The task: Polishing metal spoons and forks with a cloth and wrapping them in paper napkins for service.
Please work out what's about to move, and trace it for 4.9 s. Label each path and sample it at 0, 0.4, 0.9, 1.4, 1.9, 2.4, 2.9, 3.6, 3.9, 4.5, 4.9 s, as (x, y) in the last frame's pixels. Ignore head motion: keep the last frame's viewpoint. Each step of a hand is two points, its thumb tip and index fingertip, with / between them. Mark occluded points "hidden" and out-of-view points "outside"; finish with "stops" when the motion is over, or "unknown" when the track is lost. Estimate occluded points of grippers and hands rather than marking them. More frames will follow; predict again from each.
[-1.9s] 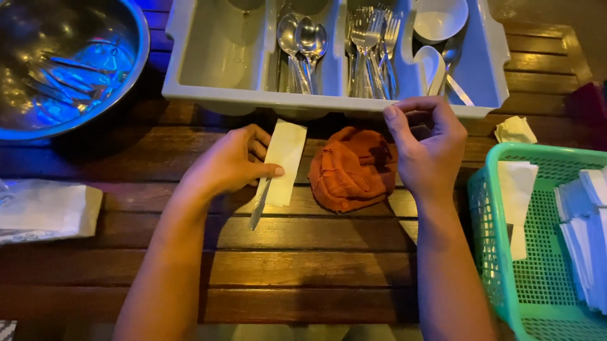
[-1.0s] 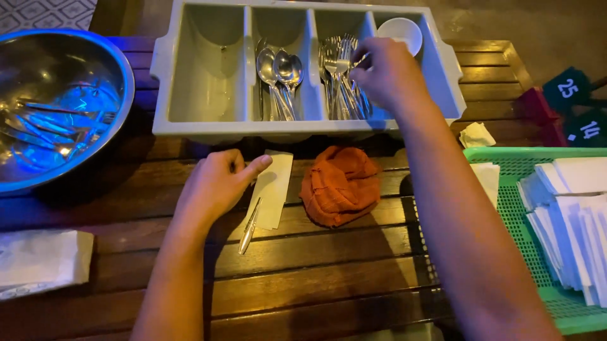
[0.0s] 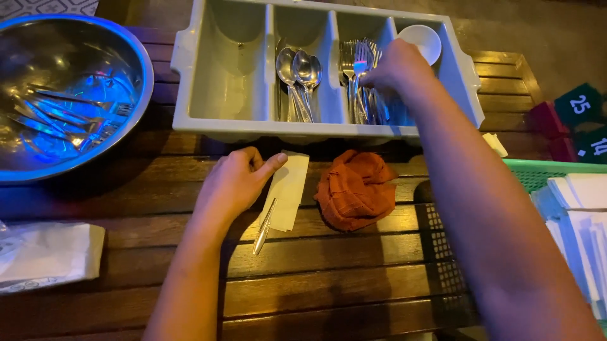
metal fork: (370, 81) (407, 39) (375, 101) (310, 112) (319, 126) (379, 145) (374, 147) (368, 177) (358, 185) (324, 170) (306, 159)
orange cloth: (356, 190) (356, 190) (356, 190) (347, 186) (384, 159) (362, 168) (357, 169) (375, 163) (388, 161) (361, 181) (355, 207)
left hand: (287, 156)/(260, 181) (290, 161)/(263, 183) (327, 169)/(328, 143) (320, 156)/(313, 141) (324, 161)/(318, 144) (355, 193)/(358, 180) (353, 192)/(356, 183) (360, 204)/(365, 184) (356, 206)/(363, 199) (348, 183)/(343, 174) (328, 174)/(327, 166)
right hand: (361, 82)/(379, 79) (404, 46)/(403, 50) (365, 119)/(367, 112) (330, 204)/(341, 178) (432, 138)/(424, 139) (367, 165)/(401, 135) (364, 165)/(390, 137) (377, 155)/(424, 138) (395, 149)/(443, 131) (403, 175)/(399, 145) (358, 197)/(331, 174)

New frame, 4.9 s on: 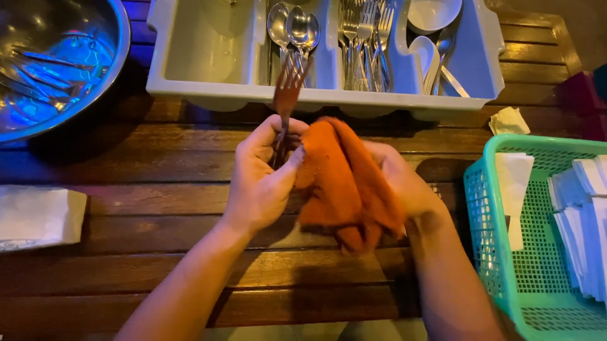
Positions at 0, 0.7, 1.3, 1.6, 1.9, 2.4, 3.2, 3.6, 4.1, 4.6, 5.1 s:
metal fork: (284, 128) (338, 148) (341, 155) (337, 150) (329, 139) (344, 144) (355, 133) (369, 126) (355, 136) (340, 147) (345, 158)
orange cloth: (346, 185) (384, 148) (387, 143) (408, 138) (394, 147) (378, 147) (384, 146) (386, 140) (397, 140) (397, 140) (390, 143)
left hand: (309, 146)/(308, 137) (336, 156)/(350, 175) (331, 165)/(349, 172) (329, 158)/(349, 161) (326, 148)/(340, 141) (337, 165)/(345, 160) (340, 169)/(354, 161) (339, 173)/(353, 160) (345, 179)/(354, 172) (340, 162)/(349, 152) (341, 172)/(346, 162)
right hand: (342, 172)/(318, 148) (351, 181)/(377, 123) (374, 139)/(375, 124) (390, 143)/(386, 129) (392, 139)/(386, 127) (359, 158)/(363, 151) (359, 146)/(365, 133) (365, 143)/(377, 127) (384, 128)/(400, 110) (404, 125)/(425, 96) (385, 135)/(422, 101)

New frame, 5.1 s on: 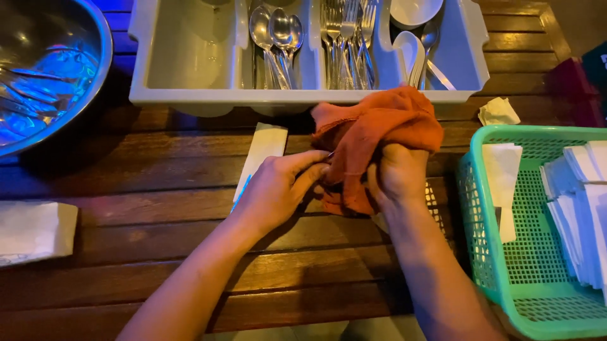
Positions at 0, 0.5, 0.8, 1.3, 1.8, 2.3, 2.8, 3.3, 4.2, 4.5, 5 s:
metal fork: (330, 155) (311, 143) (353, 117) (351, 115) (350, 112) (348, 131) (358, 119) (351, 115) (350, 113) (345, 111) (300, 132)
orange cloth: (374, 138) (384, 134) (369, 139) (375, 135) (370, 134) (375, 133) (375, 132) (369, 135) (366, 134) (359, 138) (334, 160)
left hand: (325, 170)/(331, 160) (316, 155)/(328, 148) (326, 169)/(338, 161) (316, 163)/(326, 158) (321, 160)/(329, 153) (325, 168)/(336, 164) (323, 168)/(335, 166) (328, 168)/(337, 167) (324, 164)/(335, 165) (324, 166)/(335, 167) (304, 142)/(279, 92)
right hand: (369, 130)/(404, 95) (368, 122)/(380, 102) (355, 127)/(388, 90) (372, 115)/(403, 73) (355, 123)/(383, 92) (361, 146)/(379, 104) (354, 118)/(383, 84) (369, 124)/(409, 79) (358, 115)/(374, 87) (352, 132)/(365, 107) (315, 156)/(332, 111)

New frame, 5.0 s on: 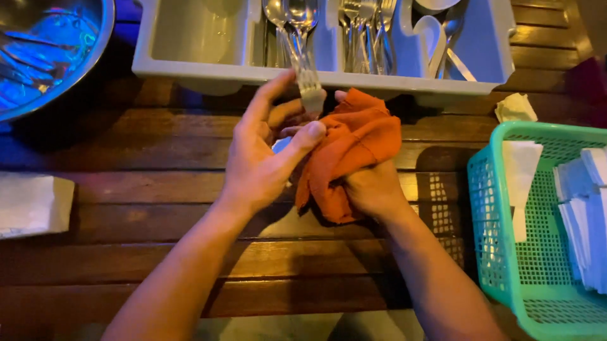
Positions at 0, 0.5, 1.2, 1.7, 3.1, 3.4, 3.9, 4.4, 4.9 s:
metal fork: (315, 117) (310, 124) (301, 113) (310, 131) (309, 128) (311, 129) (288, 108) (277, 92) (345, 124)
orange cloth: (348, 149) (348, 148) (335, 160) (352, 151) (353, 149) (352, 152) (347, 159) (353, 150) (363, 136)
left hand: (320, 127)/(296, 72) (315, 120)/(221, 52) (300, 118)/(240, 55) (311, 122)/(224, 61) (312, 126)/(223, 51) (320, 130)/(228, 52) (286, 105)/(204, 43) (288, 110)/(267, 72) (331, 150)/(303, 93)
right hand: (329, 144)/(350, 97) (320, 156)/(340, 106) (322, 152)/(317, 119) (323, 155)/(333, 114) (328, 165)/(346, 105) (324, 165)/(342, 109) (322, 173)/(344, 110) (355, 147)/(365, 111) (354, 121)/(393, 76)

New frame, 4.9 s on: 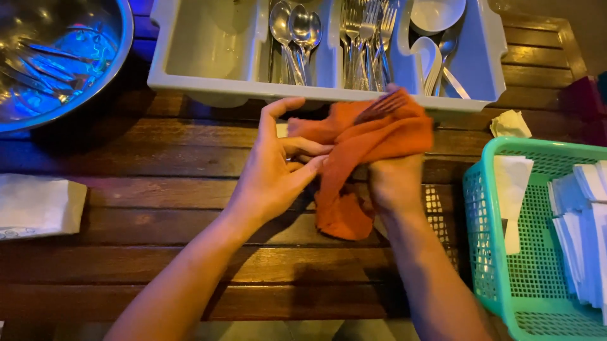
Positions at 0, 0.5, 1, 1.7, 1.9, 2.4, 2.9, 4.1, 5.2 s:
metal fork: (343, 135) (344, 153) (310, 135) (350, 135) (348, 143) (365, 126) (367, 120) (376, 118) (376, 109)
orange cloth: (360, 147) (393, 140) (438, 126) (377, 145) (393, 140) (376, 143) (373, 148) (381, 143) (369, 151)
left hand: (330, 160)/(304, 106) (334, 167)/(313, 110) (310, 142)/(298, 105) (333, 155)/(342, 145) (330, 158)/(341, 146) (330, 158)/(340, 145) (331, 157)/(340, 159) (332, 164)/(339, 157) (324, 159)/(335, 159)
right hand: (352, 133)/(389, 92) (394, 115)/(439, 93) (384, 132)/(425, 95) (346, 154)/(368, 117) (346, 151)/(370, 117) (375, 125)/(422, 90) (376, 124)/(410, 92) (383, 120)/(420, 88) (344, 154)/(363, 126)

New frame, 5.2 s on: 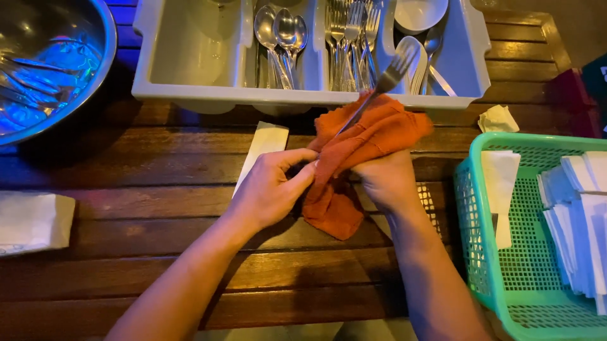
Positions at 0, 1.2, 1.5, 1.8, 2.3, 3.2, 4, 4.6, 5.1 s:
metal fork: (362, 109) (367, 112) (369, 104) (284, 120) (251, 104) (335, 150) (310, 138) (333, 152) (332, 152)
orange cloth: (358, 152) (372, 141) (365, 145) (325, 161) (350, 139) (377, 140) (368, 143) (368, 144) (382, 140)
left hand: (312, 162)/(324, 161) (321, 167)/(329, 165) (303, 148)/(303, 130) (299, 133)/(303, 115) (250, 109)/(269, 96) (325, 164)/(333, 155) (309, 141)/(309, 136) (330, 163)/(327, 161) (325, 162)/(329, 155)
right hand: (333, 155)/(351, 126) (345, 149)/(366, 117) (318, 160)/(338, 119) (292, 189)/(296, 141) (279, 163)/(309, 102) (371, 134)/(413, 89) (356, 146)/(376, 116) (365, 135)/(400, 93) (385, 126)/(400, 105)

